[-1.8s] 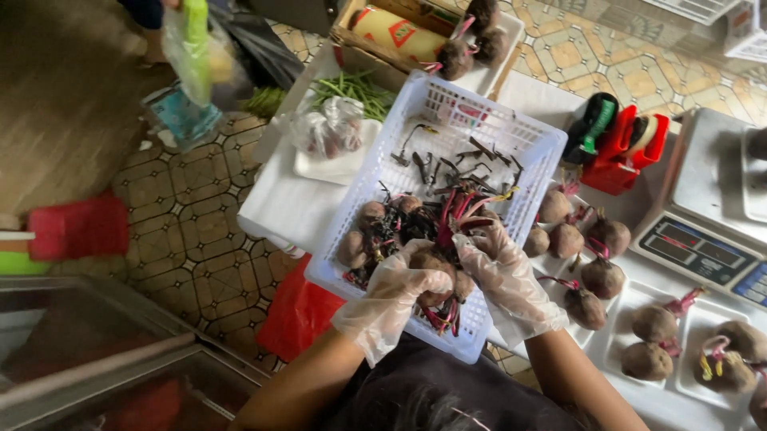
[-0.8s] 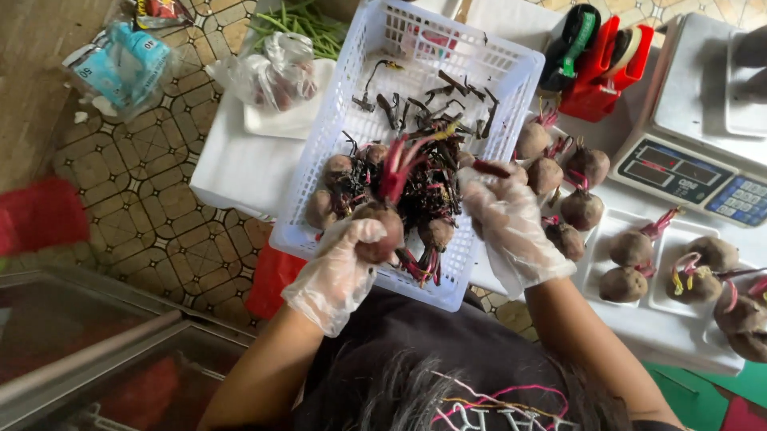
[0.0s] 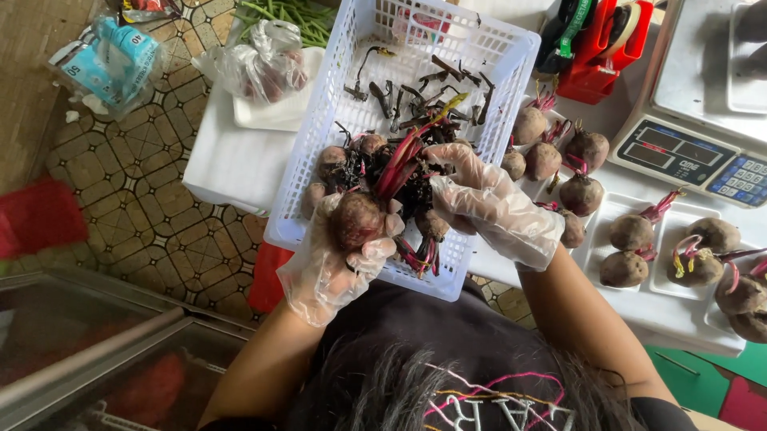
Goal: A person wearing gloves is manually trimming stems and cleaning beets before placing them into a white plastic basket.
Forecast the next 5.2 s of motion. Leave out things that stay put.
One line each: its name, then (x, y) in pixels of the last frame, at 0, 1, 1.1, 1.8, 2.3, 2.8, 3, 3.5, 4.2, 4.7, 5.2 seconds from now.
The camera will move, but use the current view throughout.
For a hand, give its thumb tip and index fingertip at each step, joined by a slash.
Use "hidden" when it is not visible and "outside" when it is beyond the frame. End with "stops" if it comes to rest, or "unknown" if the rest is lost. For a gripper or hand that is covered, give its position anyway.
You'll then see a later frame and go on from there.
beet with thick red stems: (358, 220) (381, 223) (381, 229) (379, 238) (381, 232) (324, 228) (323, 232) (343, 233) (355, 233) (360, 220) (361, 209)
left hand: (335, 213)/(390, 207) (368, 214)/(411, 208) (367, 216)/(410, 212) (376, 229)/(380, 225) (376, 213)/(382, 213) (317, 191)/(355, 204) (316, 188)/(360, 206) (332, 202)/(378, 209) (343, 213)/(386, 220) (349, 215)/(364, 215) (369, 224)/(349, 180)
right hand: (444, 199)/(419, 154) (420, 178)/(422, 170) (438, 169)/(438, 163) (428, 181)/(418, 156) (426, 177)/(423, 155) (434, 194)/(426, 184) (426, 193)/(417, 164) (403, 194)/(386, 164) (412, 165)/(414, 173) (420, 185)/(427, 206) (428, 204)/(426, 180)

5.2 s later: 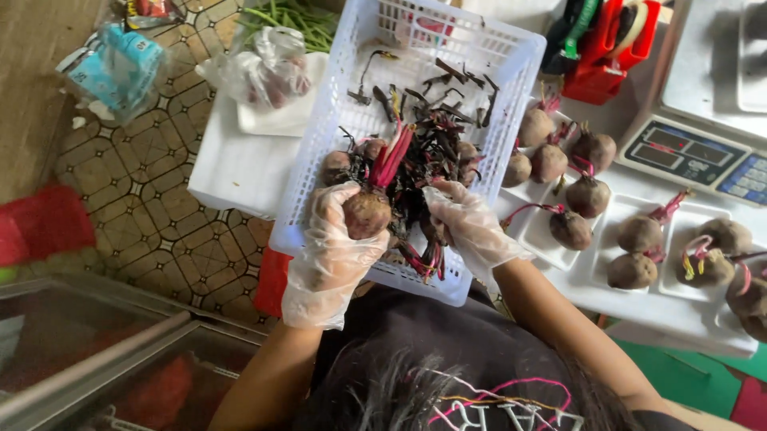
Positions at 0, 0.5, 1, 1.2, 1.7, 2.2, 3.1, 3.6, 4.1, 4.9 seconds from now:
beet with thick red stems: (367, 214) (359, 215) (486, 195) (553, 214) (548, 223) (552, 230) stops
large beet with thin pink stems: hidden hidden hidden hidden hidden hidden hidden hidden (426, 138) (370, 167)
small knife with red-marked handle: hidden hidden (436, 217) (436, 217) (436, 217) (436, 217) (546, 188) (600, 241) (573, 220) (434, 181)
left hand: (375, 228)/(355, 186) (390, 223)/(350, 186) (458, 245)/(443, 187) (381, 206)/(360, 174) (353, 199)/(339, 173) (320, 181)/(291, 155) (443, 174)/(444, 155) (479, 158)/(469, 156) (426, 137)/(428, 133) (342, 150)/(373, 157)
right hand: (434, 207)/(432, 184) (428, 193)/(430, 173) (464, 195)/(481, 158) (518, 222)/(552, 190) (524, 223)/(554, 202) (464, 197)/(483, 178) (531, 204)/(548, 175) (594, 255)/(606, 236) (569, 244)/(577, 219) (435, 195)/(427, 186)

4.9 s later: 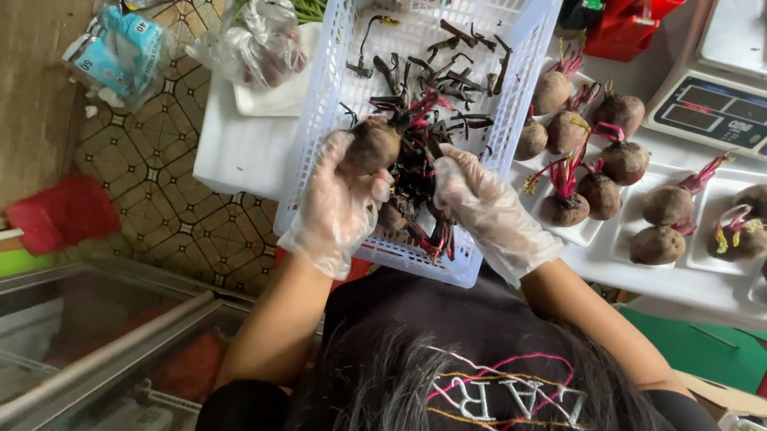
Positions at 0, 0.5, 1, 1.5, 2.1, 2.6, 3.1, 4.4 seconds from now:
large beet with thin pink stems: (370, 147) (395, 168) (399, 173) (399, 179) (401, 186) (409, 187) (397, 186) (400, 191)
left hand: (339, 131)/(373, 137) (395, 171)/(394, 144) (412, 194)/(386, 161) (419, 197)/(393, 164) (407, 203)/(377, 169) (406, 209)/(378, 170) (399, 205)/(374, 163) (402, 197)/(398, 195)
right hand: (439, 175)/(431, 165) (448, 176)/(438, 154) (446, 183)/(432, 141) (433, 171)/(426, 143) (449, 167)/(432, 140) (444, 166)/(432, 144) (439, 180)/(426, 145) (449, 178)/(424, 141)

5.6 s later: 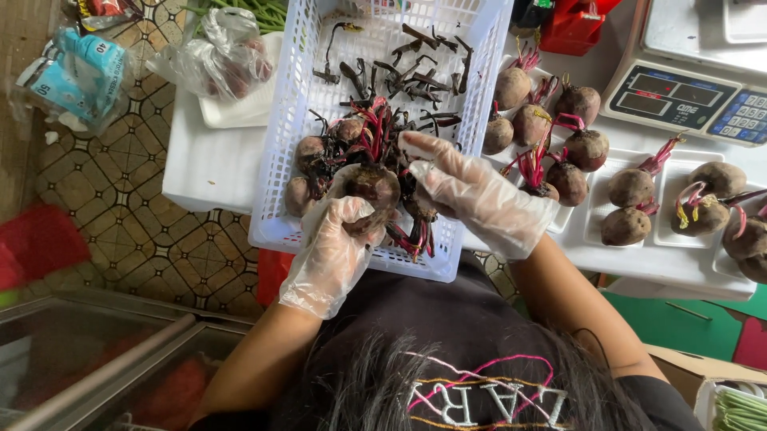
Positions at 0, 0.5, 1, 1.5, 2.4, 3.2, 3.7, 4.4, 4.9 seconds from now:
large beet with thin pink stems: (372, 192) (375, 195) (381, 201) (379, 206) (373, 196) (380, 198) (384, 196) (381, 196) (386, 191)
small knife with red-marked handle: (417, 165) (422, 141) (436, 170) (424, 183) (430, 156) (413, 177) hidden hidden hidden
left hand: (362, 213)/(364, 211) (366, 214)/(365, 200) (371, 209)/(378, 166) (369, 208)/(400, 194) (374, 202)/(386, 181) (396, 216)/(376, 174) (409, 215)/(381, 173) (386, 202)/(378, 176) (428, 218)/(384, 179)
right hand: (426, 176)/(410, 141) (439, 148)/(416, 129) (469, 181)/(417, 145) (430, 190)/(410, 160) (431, 170)/(420, 127) (433, 191)/(403, 155) (427, 184)/(404, 158) (423, 185)/(405, 158) (429, 171)/(413, 162)

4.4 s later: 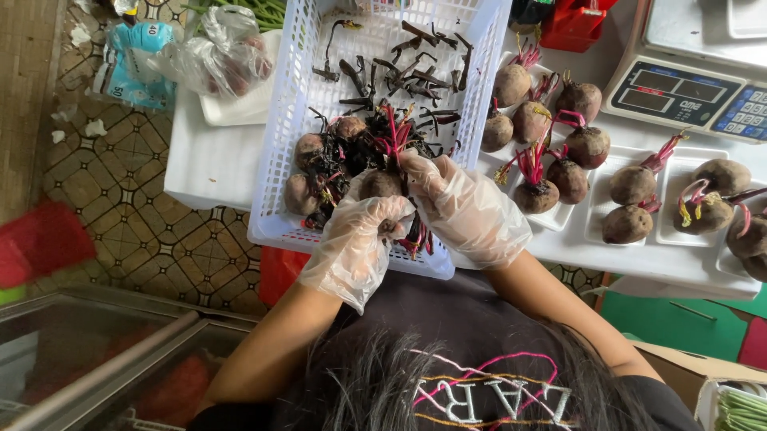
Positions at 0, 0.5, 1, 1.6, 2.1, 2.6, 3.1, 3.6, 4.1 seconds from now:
large beet with thin pink stems: (381, 193) (386, 188) (386, 197) (364, 209) (348, 184) (370, 185) (339, 185) (331, 199) (321, 191)
small knife with red-marked handle: hidden hidden hidden hidden (400, 194) (403, 181) (403, 168) (404, 156) hidden
left hand: (385, 199)/(378, 173) (427, 216)/(384, 177) (404, 206)/(390, 186) (364, 207)/(358, 199) (374, 202)/(329, 153) (402, 211)/(362, 161) (352, 213)/(356, 208) (298, 212)/(357, 173) (287, 199)/(352, 163)
right hand: (422, 182)/(404, 155) (429, 168)/(413, 159) (431, 177)/(413, 149) (424, 186)/(407, 145) (418, 203)/(396, 165) (421, 195)/(398, 139) (446, 157)/(445, 120) (399, 175)/(398, 141) (407, 161)/(410, 144)

